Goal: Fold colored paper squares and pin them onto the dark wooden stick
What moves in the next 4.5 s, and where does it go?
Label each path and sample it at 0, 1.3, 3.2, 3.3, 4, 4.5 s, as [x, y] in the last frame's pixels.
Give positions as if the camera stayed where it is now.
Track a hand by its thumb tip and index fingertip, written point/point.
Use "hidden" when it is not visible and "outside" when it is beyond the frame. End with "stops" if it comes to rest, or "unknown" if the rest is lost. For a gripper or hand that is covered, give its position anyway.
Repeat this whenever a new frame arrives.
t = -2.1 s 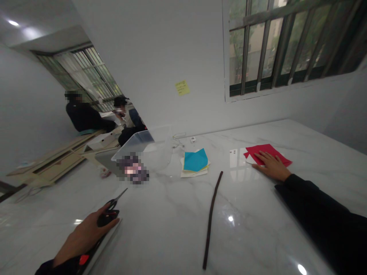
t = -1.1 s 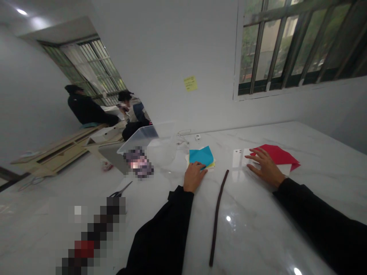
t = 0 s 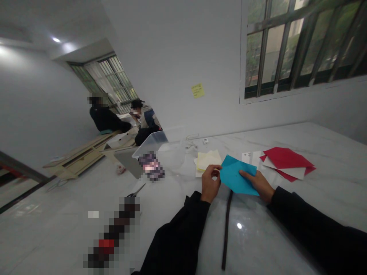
blue paper envelope: [237, 175] [230, 173] [235, 179] stops
left hand: [223, 174]/[223, 169] [225, 171]/[224, 171] [231, 177]/[229, 182] stops
right hand: [241, 170]/[239, 168] [238, 172]/[235, 174] [237, 177]/[232, 176] stops

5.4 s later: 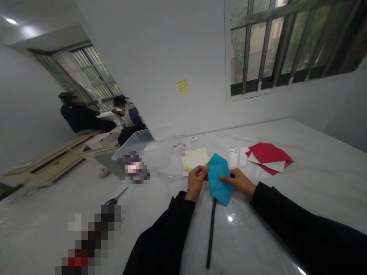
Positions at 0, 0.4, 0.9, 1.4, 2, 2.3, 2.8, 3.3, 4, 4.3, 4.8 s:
blue paper envelope: [220, 179] [221, 176] [224, 172] [219, 178] [219, 179] [220, 183] [217, 180] [213, 175] [212, 175] [220, 181] [223, 173]
left hand: [209, 167]/[209, 173] [215, 173]/[212, 181] [218, 179]/[213, 186] [218, 176]/[218, 176] [218, 177]/[217, 179] [219, 179]/[220, 180] [217, 177]/[217, 176] [213, 173]/[212, 173] [211, 172]/[210, 174] [219, 178]/[219, 178] [209, 169]/[213, 163]
right hand: [220, 178]/[217, 178] [222, 174]/[219, 175] [224, 170]/[222, 172] [220, 177]/[218, 178] [220, 179]/[217, 179] [226, 166]/[223, 173] [224, 170]/[226, 181] [222, 177]/[229, 187] [222, 184]/[228, 192] [221, 180]/[221, 184] [223, 171]/[220, 171]

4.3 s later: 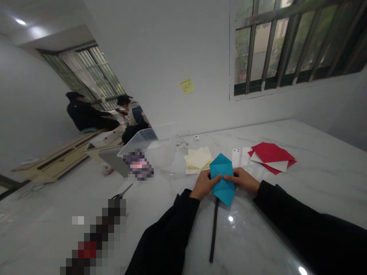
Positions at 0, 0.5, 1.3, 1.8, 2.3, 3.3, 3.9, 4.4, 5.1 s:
blue paper envelope: [222, 179] [226, 171] [224, 166] [221, 166] [221, 167] [222, 167] [216, 165] [214, 164] [217, 157]
left hand: [222, 175]/[221, 176] [213, 166]/[216, 161] [223, 173]/[219, 169] [221, 171]/[210, 158] [221, 171]/[214, 163] [221, 171]/[220, 167] [217, 168]/[216, 167] [214, 167]/[213, 166] [220, 170]/[219, 172]
right hand: [224, 178]/[224, 182] [226, 169]/[223, 169] [225, 168]/[222, 170] [223, 171]/[222, 176] [224, 169]/[223, 174] [223, 171]/[223, 175] [222, 175]/[225, 182] [222, 175]/[223, 182] [225, 169]/[226, 176]

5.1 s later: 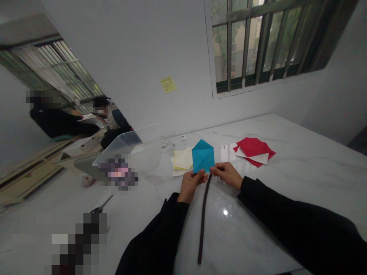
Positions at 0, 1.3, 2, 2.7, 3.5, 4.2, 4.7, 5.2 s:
blue paper envelope: [203, 157] [204, 166] [203, 169] [206, 170] [206, 169] [209, 175] [210, 176] [211, 178]
left hand: [205, 170]/[206, 173] [203, 170]/[202, 169] [200, 169]/[201, 169] [205, 171]/[205, 168] [205, 172]/[205, 170] [209, 175]/[209, 176] [210, 176]/[210, 177] [211, 177]/[210, 179]
right hand: [210, 169]/[213, 176] [212, 167]/[213, 168] [214, 164]/[211, 169] [210, 170]/[211, 174] [210, 170]/[212, 173] [214, 163]/[210, 164] [212, 166]/[211, 171] [212, 166]/[211, 170]

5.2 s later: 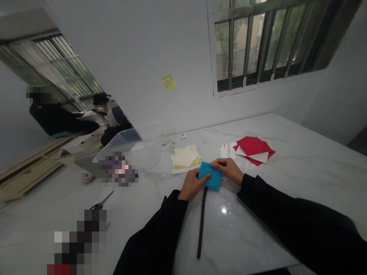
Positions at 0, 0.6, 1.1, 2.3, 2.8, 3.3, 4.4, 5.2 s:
blue paper envelope: [210, 176] [206, 172] [204, 169] [200, 166] [196, 164] [196, 165] [197, 166] [204, 168]
small dark sticker: [222, 145] [222, 145] [222, 145] [222, 145] [222, 145] [220, 145] hidden [207, 169]
left hand: [211, 175]/[209, 177] [207, 172]/[206, 173] [204, 169]/[203, 171] [201, 167]/[200, 169] [195, 164]/[196, 166] [196, 165]/[197, 166] [197, 166]/[198, 167] [204, 169]/[205, 171]
right hand: [212, 164]/[211, 168] [214, 162]/[214, 167] [211, 167]/[216, 174] [210, 173]/[215, 176] [219, 161]/[219, 160] [222, 147]/[222, 146] [227, 158]/[227, 159] [210, 171]/[210, 170]

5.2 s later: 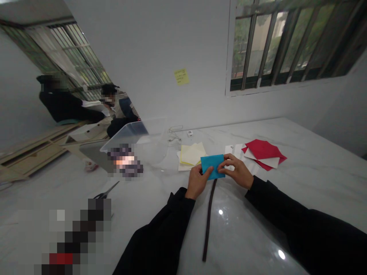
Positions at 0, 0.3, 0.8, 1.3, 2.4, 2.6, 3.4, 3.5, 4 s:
right hand: [219, 170]/[218, 169] [218, 169]/[217, 170] [218, 169]/[217, 169] [218, 169]/[217, 168] [218, 167]/[220, 162] [219, 167]/[221, 165] stops

